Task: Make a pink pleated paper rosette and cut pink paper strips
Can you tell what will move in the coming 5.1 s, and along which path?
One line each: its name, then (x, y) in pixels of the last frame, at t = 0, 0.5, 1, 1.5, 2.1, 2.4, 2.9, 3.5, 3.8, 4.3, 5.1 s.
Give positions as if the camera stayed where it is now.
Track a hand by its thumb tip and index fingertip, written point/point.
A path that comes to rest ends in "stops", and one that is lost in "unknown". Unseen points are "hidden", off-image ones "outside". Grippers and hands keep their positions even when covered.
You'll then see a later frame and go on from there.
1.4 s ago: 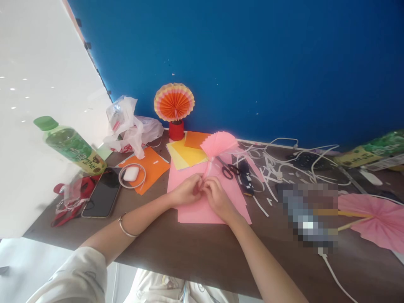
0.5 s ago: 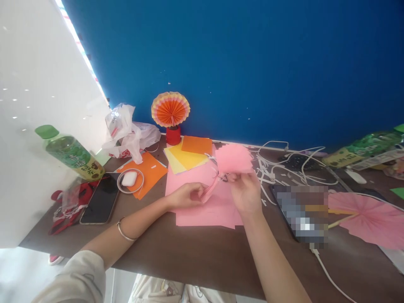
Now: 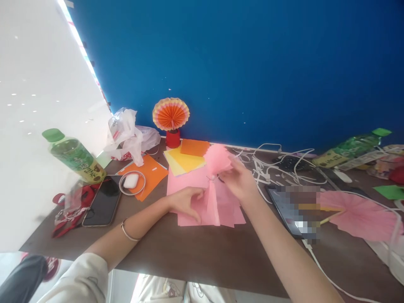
pink pleated paper rosette with yellow-orange rim: (212, 177) (199, 182) (194, 183) (197, 186) (197, 186) (198, 185) (197, 185) (192, 182) (187, 178) (190, 181) (191, 179)
black-handled scissors: (221, 173) (221, 173) (221, 173) (221, 173) (221, 173) (221, 173) (221, 173) (221, 173) (221, 173) (237, 170) (213, 204)
left hand: (201, 219)/(196, 200) (200, 187)/(204, 183) (197, 188)/(195, 184) (198, 193)/(198, 189) (198, 192)/(198, 191) (196, 185)/(197, 188) unknown
right hand: (227, 158)/(232, 162) (206, 166)/(210, 170) (203, 181)/(201, 182) (208, 182)/(208, 188) (207, 185)/(208, 191) (207, 189)/(206, 192) (211, 183)/(206, 184) (200, 185)/(199, 189) (209, 180)/(206, 179) (239, 175)/(240, 176) (218, 216)/(227, 225)

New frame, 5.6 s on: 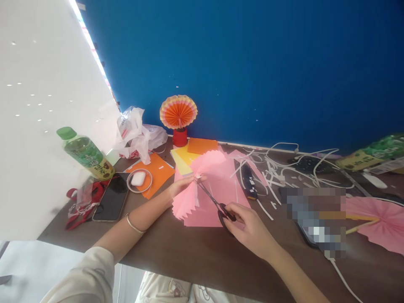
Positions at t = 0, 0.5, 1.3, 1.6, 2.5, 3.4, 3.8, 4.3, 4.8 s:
pink pleated paper rosette with yellow-orange rim: (197, 179) (198, 181) (196, 179) (197, 180) (207, 192) stops
black-handled scissors: (217, 204) (215, 200) (243, 178) (240, 176) (246, 179) stops
left hand: (197, 178)/(200, 176) (198, 181)/(205, 177) (195, 180)/(204, 175) (196, 180)/(198, 179) (205, 193)/(204, 192) (206, 198)/(205, 200) (207, 194)/(213, 198) stops
right hand: (224, 216)/(232, 223) (223, 211)/(227, 218) (240, 190)/(244, 188) (245, 184)/(242, 180) (209, 189)/(208, 188) (206, 192)/(205, 191) (209, 190)/(208, 189) (209, 192)/(207, 193) (209, 192)/(209, 195)

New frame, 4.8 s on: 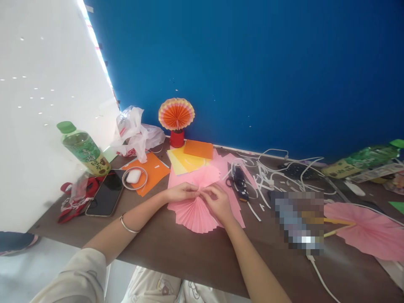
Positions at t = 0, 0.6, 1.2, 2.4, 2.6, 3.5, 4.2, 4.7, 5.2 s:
pink pleated paper rosette with yellow-orange rim: (199, 193) (200, 194) (196, 184) (196, 179) (195, 180) (196, 179) (189, 184) (189, 184) (190, 189)
left hand: (201, 194)/(207, 199) (201, 194)/(206, 198) (194, 181)/(195, 182) (192, 178)/(192, 173) (192, 178)/(192, 173) (193, 180)/(191, 179) (179, 179)/(180, 180) (181, 191)/(183, 196) (190, 193)/(193, 176)
right hand: (202, 192)/(202, 194) (202, 191)/(203, 194) (222, 182)/(220, 181) (214, 187)/(209, 188) (214, 188)/(206, 188) (208, 192)/(205, 188) (210, 187)/(206, 190) (196, 184)/(195, 191) (195, 187)/(192, 191)

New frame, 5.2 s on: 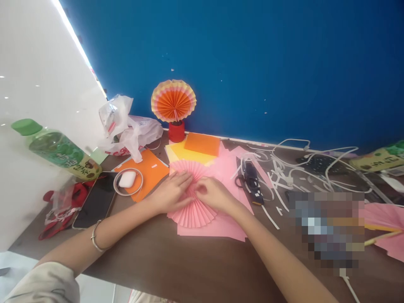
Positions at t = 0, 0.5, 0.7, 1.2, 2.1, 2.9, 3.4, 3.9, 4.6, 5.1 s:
left hand: (193, 199)/(195, 178) (189, 200)/(191, 180) (188, 199)/(190, 184) (188, 200)/(190, 185) (188, 199)/(190, 185) (188, 199)/(190, 184) (188, 199)/(190, 184) (187, 199)/(189, 183) (192, 185)/(192, 187) (189, 183)/(190, 190)

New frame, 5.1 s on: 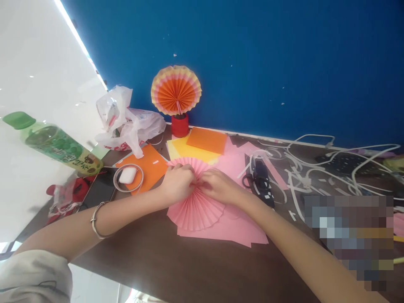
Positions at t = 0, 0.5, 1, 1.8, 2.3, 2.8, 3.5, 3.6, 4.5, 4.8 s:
pink pleated paper rosette with yellow-orange rim: (196, 189) (196, 189) (197, 189) (198, 190) (198, 190) (199, 191) (201, 196) (200, 195) (202, 187) (199, 190)
left hand: (191, 182)/(192, 189) (193, 182)/(192, 185) (194, 181)/(196, 185) (202, 182)/(203, 185) (199, 181)/(200, 186) (206, 182)/(206, 187) (214, 187)/(213, 188) (214, 185)/(215, 187) (202, 191)/(201, 185) (201, 196)/(200, 188)
right hand: (200, 185)/(199, 189) (202, 185)/(199, 187) (208, 187)/(202, 186) (214, 190)/(206, 185) (218, 187)/(211, 187) (218, 185)/(211, 188) (226, 188)/(217, 184) (226, 188)/(217, 184) (231, 197)/(224, 196) (220, 194)/(216, 196)

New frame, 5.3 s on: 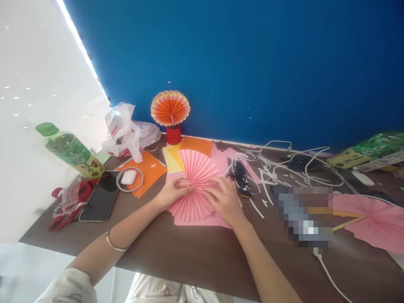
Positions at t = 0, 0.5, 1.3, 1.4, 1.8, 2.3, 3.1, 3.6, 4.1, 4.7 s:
pink pleated paper rosette with yellow-orange rim: (193, 184) (193, 185) (192, 182) (188, 180) (189, 180) (189, 180) (194, 182) (198, 178) (202, 178) (195, 176)
left hand: (194, 188)/(192, 182) (193, 188)/(191, 182) (190, 184)/(187, 177) (187, 181)/(184, 175) (186, 182)/(185, 175) (186, 182)/(184, 176) (186, 187)/(186, 182) (173, 172)/(169, 157) (184, 181)/(182, 168) (182, 177)/(183, 170)
right hand: (206, 191)/(203, 191) (208, 190)/(205, 191) (212, 190)/(210, 190) (216, 189)/(214, 187) (218, 188)/(216, 188) (218, 190)/(215, 189) (240, 180)/(222, 175) (220, 187)/(220, 175) (224, 183)/(225, 174) (208, 193)/(208, 194)

